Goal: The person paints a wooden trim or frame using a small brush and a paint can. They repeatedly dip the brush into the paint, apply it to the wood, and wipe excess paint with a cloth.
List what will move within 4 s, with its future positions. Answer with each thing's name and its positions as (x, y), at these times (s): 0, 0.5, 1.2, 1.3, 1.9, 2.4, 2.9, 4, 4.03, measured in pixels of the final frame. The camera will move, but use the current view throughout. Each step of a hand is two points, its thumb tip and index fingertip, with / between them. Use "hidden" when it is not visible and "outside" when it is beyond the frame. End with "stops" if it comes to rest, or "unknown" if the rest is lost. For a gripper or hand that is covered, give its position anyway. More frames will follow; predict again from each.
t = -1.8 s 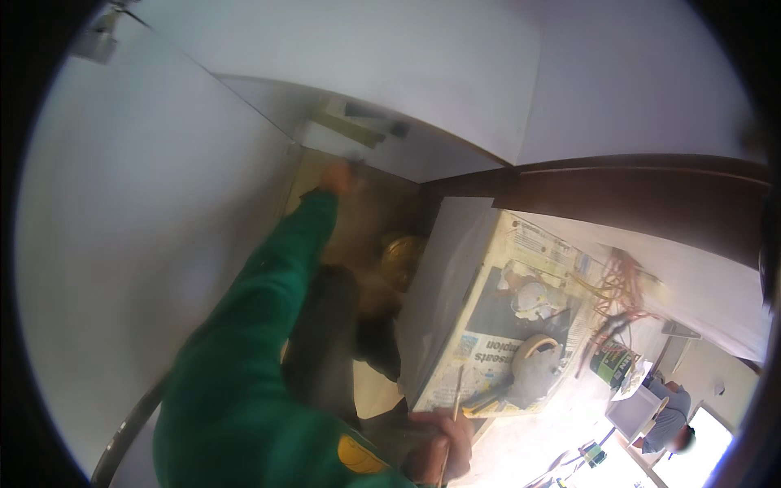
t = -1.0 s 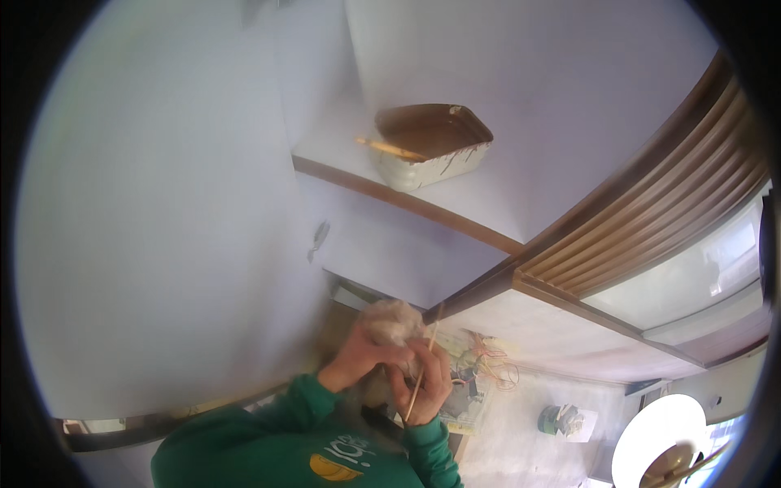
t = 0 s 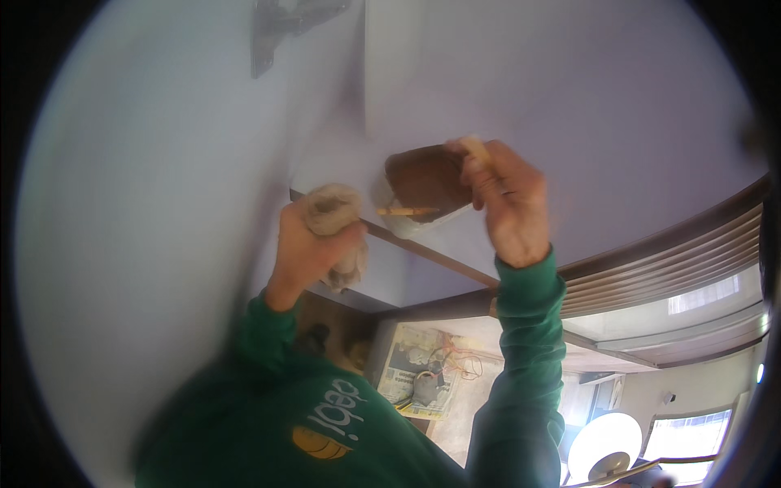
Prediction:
thin wooden paintbrush: (486, 162) (500, 154) (516, 166) (516, 174) (541, 199) (547, 211) (531, 223) (467, 426) (465, 426)
beige cloth rag: (337, 229) (362, 225) (388, 219) (387, 219) (359, 224) (368, 224) (355, 220) (314, 368) (317, 368)
rectangular plastic tub of brown paint: (427, 187) (434, 188) (439, 188) (435, 187) (437, 187) (438, 187) (431, 189) (397, 358) (398, 360)
thicker wooden paintbrush: (406, 211) (472, 174) (484, 172) (485, 185) (501, 193) (503, 198) (508, 193) (461, 373) (459, 376)
dark sandpaper piece: hidden (290, 256) (308, 235) (306, 236) (285, 243) hidden hidden hidden hidden
left hand: (358, 226)/(356, 203) (390, 234)/(362, 179) (412, 238)/(376, 168) (410, 238)/(373, 169) (394, 234)/(359, 169) (407, 229)/(371, 168) (388, 168)/(376, 167) (329, 327)/(322, 325) (335, 333)/(329, 330)
right hand: (460, 172)/(453, 154) (479, 152)/(484, 153) (502, 160)/(501, 164) (502, 167)/(501, 171) (523, 187)/(515, 195) (532, 195)/(523, 203) (512, 214)/(510, 214) (486, 418)/(469, 409) (483, 421)/(467, 413)

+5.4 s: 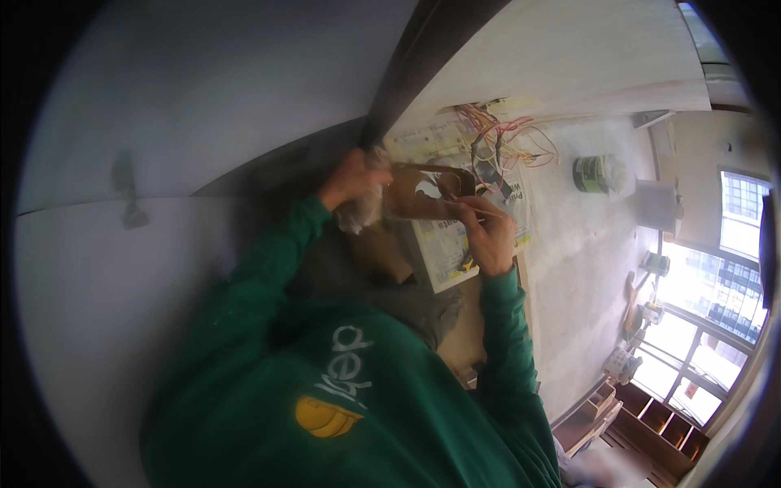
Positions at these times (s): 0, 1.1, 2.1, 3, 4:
thin wooden paintbrush: (470, 209) (471, 249) (474, 260) (560, 310) hidden
beige cloth rag: (362, 201) (293, 183) (264, 168) (287, 46) (304, 61)
dark sandpaper piece: hidden (277, 207) (236, 192) (273, 74) (286, 84)
left hand: (386, 175)/(373, 169) (276, 141)/(293, 132) (240, 123)/(246, 101) (280, 12)/(301, 14) (304, 21)/(314, 33)
right hand: (463, 204)/(463, 201) (468, 249)/(470, 238) (470, 260)/(469, 252) (551, 321)/(559, 317) unknown

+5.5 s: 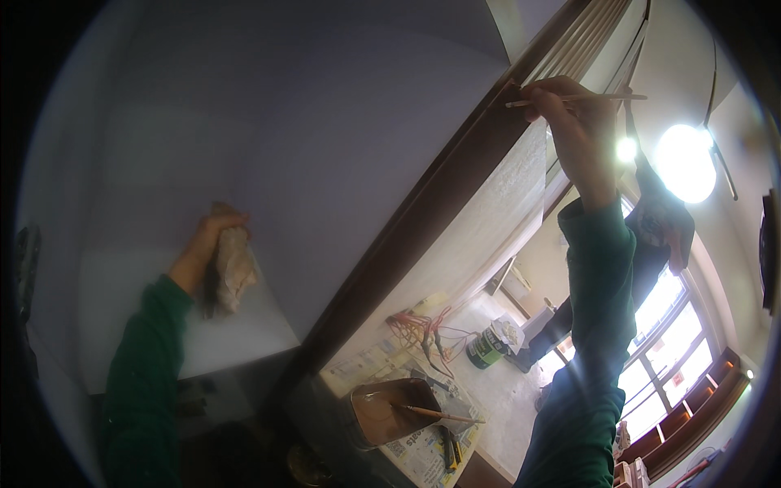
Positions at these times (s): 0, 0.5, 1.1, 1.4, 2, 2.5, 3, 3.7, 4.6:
thin wooden paintbrush: (576, 99) (573, 96) (576, 97) (579, 89) (584, 89) (577, 102) (591, 86) (590, 80) (588, 78)
right hand: (538, 91)/(522, 89) (539, 88)/(524, 86) (541, 88)/(527, 83) (547, 79)/(536, 76) (558, 73)/(547, 68) (542, 89)/(532, 85) (569, 69)/(553, 68) (559, 67)/(548, 63) (556, 67)/(546, 63)

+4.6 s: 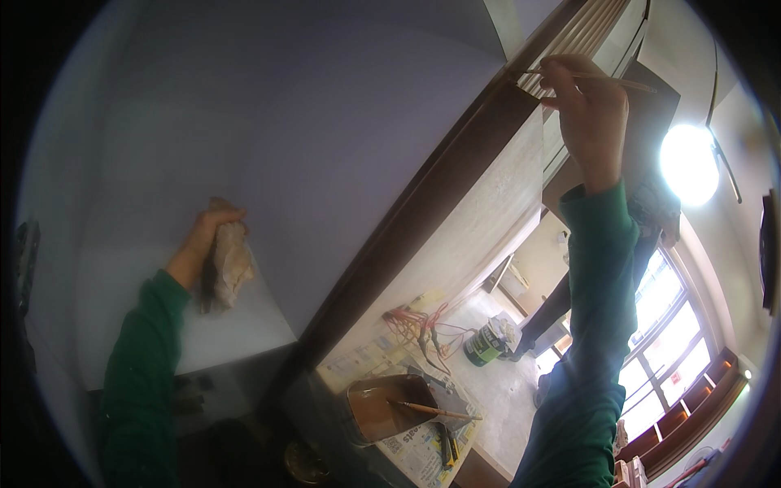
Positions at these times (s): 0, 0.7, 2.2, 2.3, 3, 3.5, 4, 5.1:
thin wooden paintbrush: (583, 76) (584, 77) (616, 100) (632, 187) (580, 456) (462, 466) (454, 444) (491, 464)
beige cloth rag: (229, 259) (231, 259) (229, 266) (211, 256) (190, 271) (434, 440) (416, 425) outside
dark sandpaper piece: (207, 282) (208, 282) hidden hidden hidden (425, 483) (387, 474) (439, 483)
left hand: (241, 208)/(242, 228) (241, 207)/(242, 225) (231, 203)/(239, 224) (215, 193)/(226, 216) (169, 213)/(195, 192) (447, 447)/(446, 421) (391, 419)/(397, 365) (503, 22)/(507, 26)
right hand: (552, 65)/(542, 61) (552, 67)/(543, 62) (610, 97)/(600, 87) (610, 172)/(607, 157) (573, 454)/(571, 442) (414, 485)/(446, 416) (393, 467)/(450, 410) (454, 479)/(489, 441)

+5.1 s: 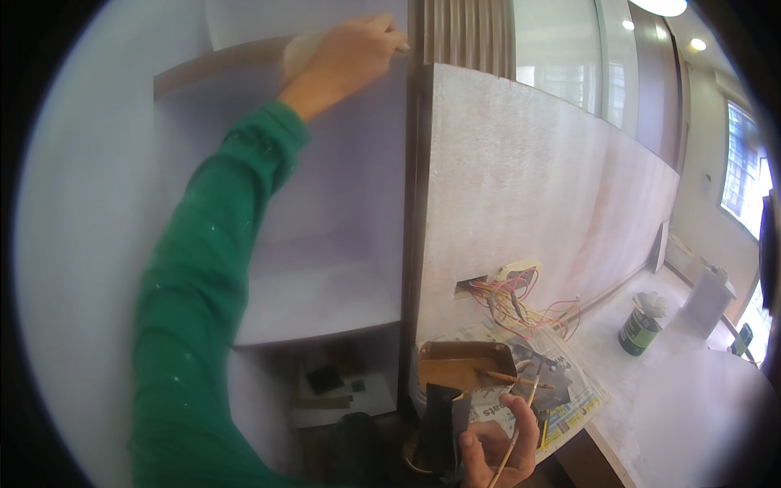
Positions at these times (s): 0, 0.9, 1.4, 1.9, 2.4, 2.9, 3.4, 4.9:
thin wooden paintbrush: (517, 429) (521, 417) (522, 421) (533, 424) (552, 383) (448, 298) (394, 326) (494, 367)
beige cloth rag: (301, 56) (330, 57) (329, 91) (345, 411) (279, 304) (291, 264) (301, 278) (295, 278)
dark sandpaper piece: (444, 427) (440, 428) (442, 431) (450, 418) (289, 245) (314, 224) (320, 233) hidden
left hand: (386, 44)/(395, 41) (404, 62)/(408, 57) (395, 105)/(398, 100) (392, 399)/(420, 377) (266, 234)/(278, 244) (299, 219)/(303, 227) (310, 236)/(310, 243) (301, 236)/(295, 249)
right hand: (468, 433)/(518, 397) (471, 430)/(520, 392) (475, 432)/(523, 395) (478, 424)/(541, 384) (560, 376)/(546, 362) (444, 306)/(421, 289) (378, 316)/(384, 322) (487, 363)/(489, 362)

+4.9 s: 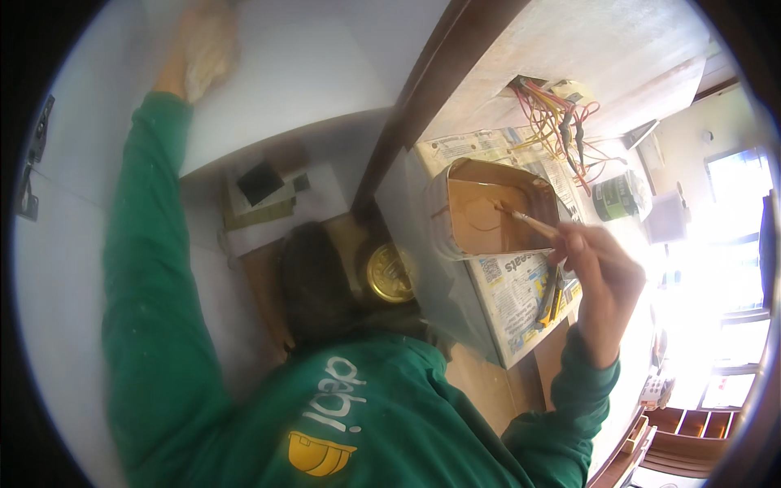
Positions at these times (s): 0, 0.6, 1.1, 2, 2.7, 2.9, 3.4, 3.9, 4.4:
thin wooden paintbrush: (576, 242) (555, 304) (561, 312) (543, 328) (390, 175) (395, 166) (397, 161) (400, 159) hidden
left hand: outside/(210, 12) outside/(209, 11) outside/(216, 4) outside/(226, 0) outside outside outside outside/(213, 6) outside/(212, 7)
right hand: (571, 235)/(563, 226) (560, 308)/(557, 290) (552, 308)/(551, 289) (539, 352)/(542, 327) (375, 186)/(389, 154) (380, 176)/(394, 146) (381, 166)/(398, 139) (384, 163)/(401, 135) unknown

